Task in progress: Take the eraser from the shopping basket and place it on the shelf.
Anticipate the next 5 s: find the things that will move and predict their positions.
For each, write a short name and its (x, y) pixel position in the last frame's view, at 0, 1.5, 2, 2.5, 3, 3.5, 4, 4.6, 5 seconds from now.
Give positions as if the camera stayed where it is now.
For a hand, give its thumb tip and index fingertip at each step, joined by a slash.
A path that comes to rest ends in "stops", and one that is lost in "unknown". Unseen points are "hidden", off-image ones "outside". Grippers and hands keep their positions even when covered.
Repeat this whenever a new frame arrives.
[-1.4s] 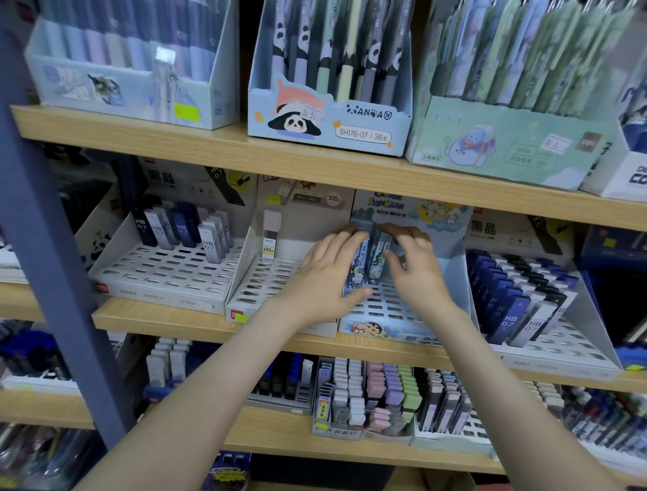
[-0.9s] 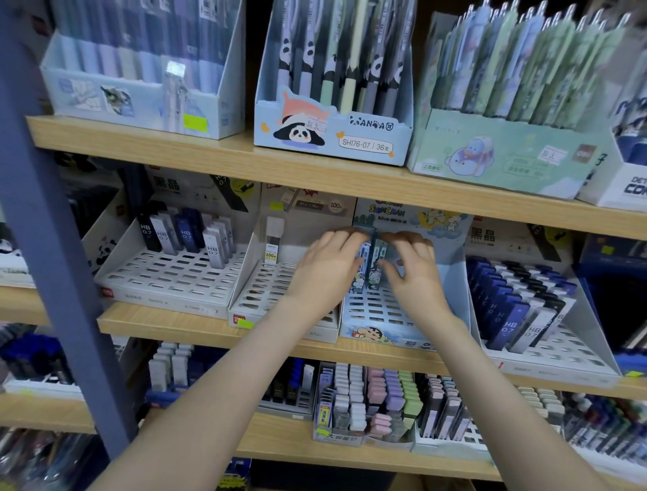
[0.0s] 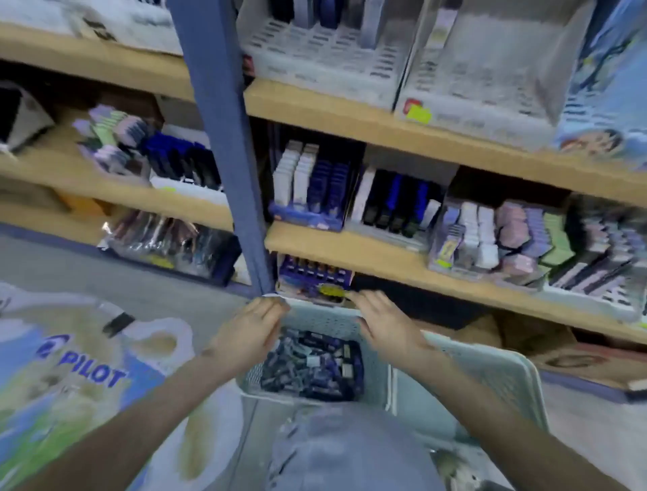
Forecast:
teal cartoon lead case: hidden hidden hidden hidden hidden hidden (341, 295) (445, 250) (586, 231)
dark blue HB lead case: hidden hidden hidden hidden hidden hidden (331, 314) (432, 238) outside
white-capped lead case with yellow label: hidden hidden hidden (299, 340) (295, 344) (292, 344) (315, 297) (422, 222) outside
light blue cartoon lead case: hidden hidden hidden hidden hidden hidden (307, 322) (391, 253) (578, 179)
light blue cartoon lead case: hidden hidden hidden hidden hidden hidden (309, 332) (386, 276) (590, 188)
left hand: (278, 322)/(285, 308) (284, 359)/(295, 352) (297, 362)/(297, 350) (297, 357)/(293, 342) (298, 355)/(291, 351) (291, 356)/(289, 355) (325, 307)/(333, 301) (436, 255)/(440, 244) (621, 211)/(646, 199)
right hand: (354, 315)/(346, 289) (328, 386)/(314, 362) (317, 392)/(311, 375) (293, 339)/(288, 325) (336, 407)/(321, 382) (323, 377)/(309, 361) (329, 306)/(326, 302) (453, 227)/(461, 219) (626, 225)/(607, 185)

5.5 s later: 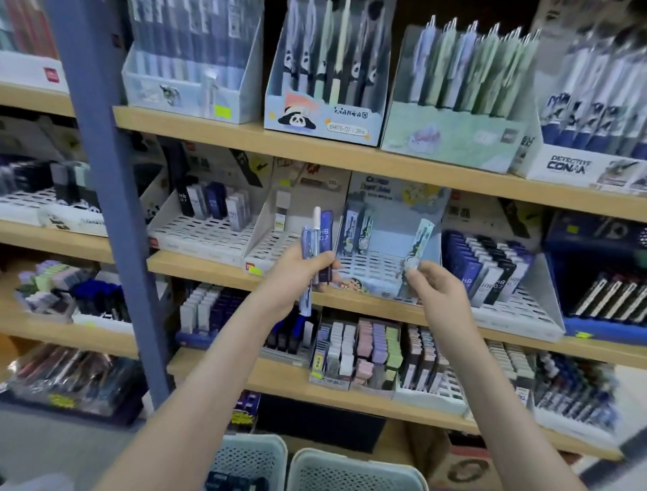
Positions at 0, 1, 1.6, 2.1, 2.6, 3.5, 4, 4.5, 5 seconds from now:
teal cartoon lead case: (418, 248) (373, 232) (369, 230) stops
dark blue HB lead case: (326, 243) (316, 232) (317, 235) (312, 234) (321, 237) (464, 279) (552, 288) (541, 277) (522, 279)
white-capped lead case with yellow label: (316, 230) (308, 221) (308, 223) (303, 221) (312, 223) (425, 267) (446, 261) (476, 243) (476, 243)
light blue cartoon lead case: (306, 263) (299, 251) (300, 255) (295, 253) (303, 256) (403, 296) (427, 290) (453, 278) (453, 276)
light blue cartoon lead case: (310, 275) (301, 261) (303, 264) (299, 263) (306, 266) (400, 312) (427, 303) (455, 289) (454, 287)
left hand: (333, 253)/(334, 254) (320, 241)/(324, 238) (321, 244)/(326, 240) (316, 243)/(319, 237) (323, 246)/(326, 240) (428, 298)/(435, 296) (455, 281)/(461, 286) (480, 269)/(489, 271) (480, 269)/(488, 269)
right hand: (408, 266)/(402, 271) (372, 238)/(376, 244) (376, 236)/(375, 236) (369, 247)/(370, 238) (376, 245)/(372, 211) (468, 267)/(462, 267) (565, 286)/(563, 283) (551, 276)/(546, 264) (526, 275)/(526, 257)

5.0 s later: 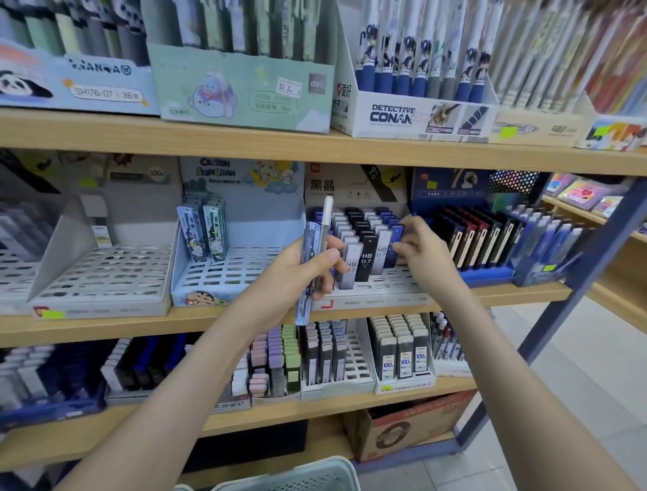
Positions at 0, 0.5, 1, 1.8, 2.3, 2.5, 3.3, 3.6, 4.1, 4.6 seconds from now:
white-capped lead case with yellow label: (326, 220) (327, 221) (325, 244) (233, 263) (80, 222) (99, 222) (99, 221) (88, 220) (79, 227) (90, 230)
light blue cartoon lead case: (307, 264) (308, 269) (299, 293) (189, 292) outside outside outside outside outside outside
light blue cartoon lead case: (311, 276) (313, 280) (302, 309) (195, 300) outside outside outside outside outside outside
left hand: (334, 249)/(344, 247) (334, 253)/(344, 251) (330, 274)/(345, 280) (217, 283)/(221, 294) outside outside outside outside outside outside
right hand: (396, 241)/(393, 222) (402, 244)/(398, 214) (340, 240)/(342, 231) (224, 261)/(223, 251) (96, 214)/(87, 194) (96, 209)/(131, 193) (100, 208)/(117, 208) (90, 207)/(96, 189) (85, 214)/(79, 196) (56, 213)/(56, 192)

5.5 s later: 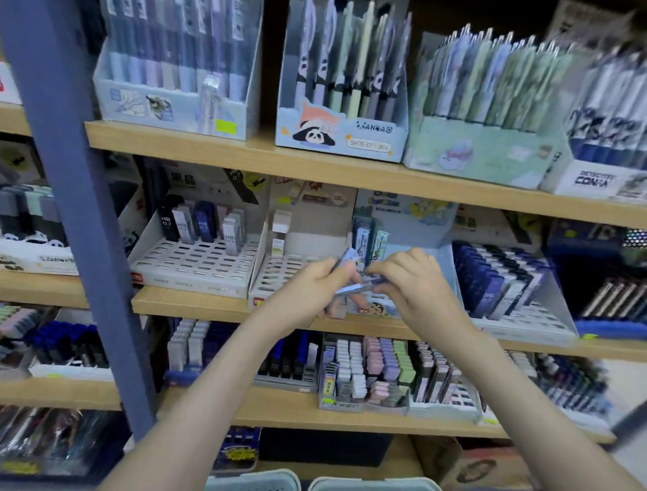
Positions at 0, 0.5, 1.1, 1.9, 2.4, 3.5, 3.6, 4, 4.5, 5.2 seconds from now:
light blue cartoon lead case: (359, 286) (381, 251) (372, 251) (362, 249) (369, 250) (361, 254) (361, 255) (360, 252) stops
light blue cartoon lead case: (345, 263) (315, 273) (318, 272) (310, 270) (310, 272) (310, 273) (310, 274) (346, 283) (374, 258) (371, 258)
left hand: (354, 260)/(362, 280) (332, 254)/(342, 263) (331, 251)/(340, 259) (322, 250)/(332, 257) (321, 249)/(333, 257) (319, 250)/(332, 258) (318, 245)/(334, 259) (358, 246)/(365, 265) (374, 313)/(367, 295) (374, 316)/(368, 296)
right hand: (375, 282)/(370, 273) (370, 261)/(375, 260) (365, 262)/(376, 264) (366, 259)/(358, 215) (367, 259)/(376, 216) (371, 262)/(360, 223) (380, 261)/(364, 223) (352, 258)/(352, 248) (381, 242)/(385, 229) (382, 240)/(377, 226)

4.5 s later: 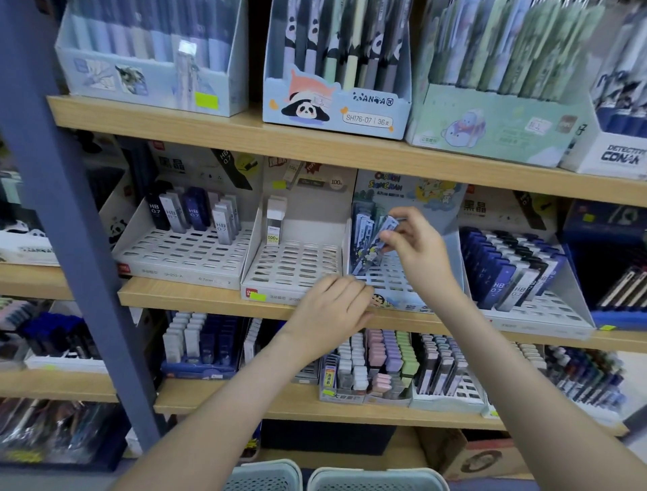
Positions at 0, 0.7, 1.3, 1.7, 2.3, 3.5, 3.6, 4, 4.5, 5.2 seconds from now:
light blue cartoon lead case: (374, 246) (371, 246) (365, 245) (369, 245) (361, 244) (362, 235) (362, 235) hidden hidden hidden
left hand: (375, 305)/(367, 285) (374, 308)/(368, 287) (373, 308)/(368, 288) (372, 307)/(368, 288) (359, 302)/(367, 286) (363, 283)/(356, 246) (356, 287)/(349, 252) outside outside outside
right hand: (382, 228)/(386, 215) (383, 227)/(377, 212) (379, 227)/(366, 209) (389, 227)/(374, 209) (354, 249)/(360, 212) (369, 244)/(370, 212) (373, 246)/(374, 209) (255, 487)/(249, 444) outside outside

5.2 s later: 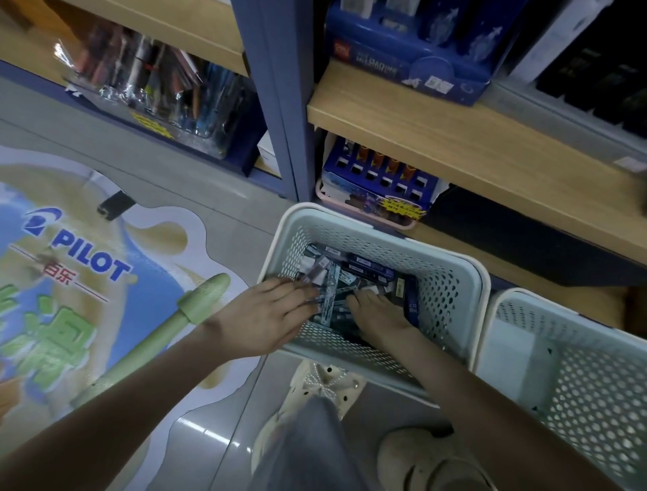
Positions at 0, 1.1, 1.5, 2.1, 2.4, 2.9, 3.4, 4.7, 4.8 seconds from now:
bunch of blue and teal lead cases: hidden (337, 278) (296, 256) (306, 266) (278, 250) (260, 263) (267, 278) (392, 238) (405, 226)
left hand: (307, 317)/(315, 300) (340, 296)/(333, 259) (318, 267)/(315, 264) (323, 279)/(318, 278) (305, 259)/(305, 267) (293, 266)/(293, 275) (297, 275)/(296, 279) (406, 248)/(389, 230) (419, 245)/(413, 229)
right hand: (363, 320)/(348, 296) (328, 294)/(330, 256) (369, 316)/(348, 276) (347, 314)/(325, 278) (388, 337)/(364, 302) (345, 306)/(323, 280) (334, 302)/(322, 285) (401, 248)/(406, 220) (413, 239)/(420, 207)

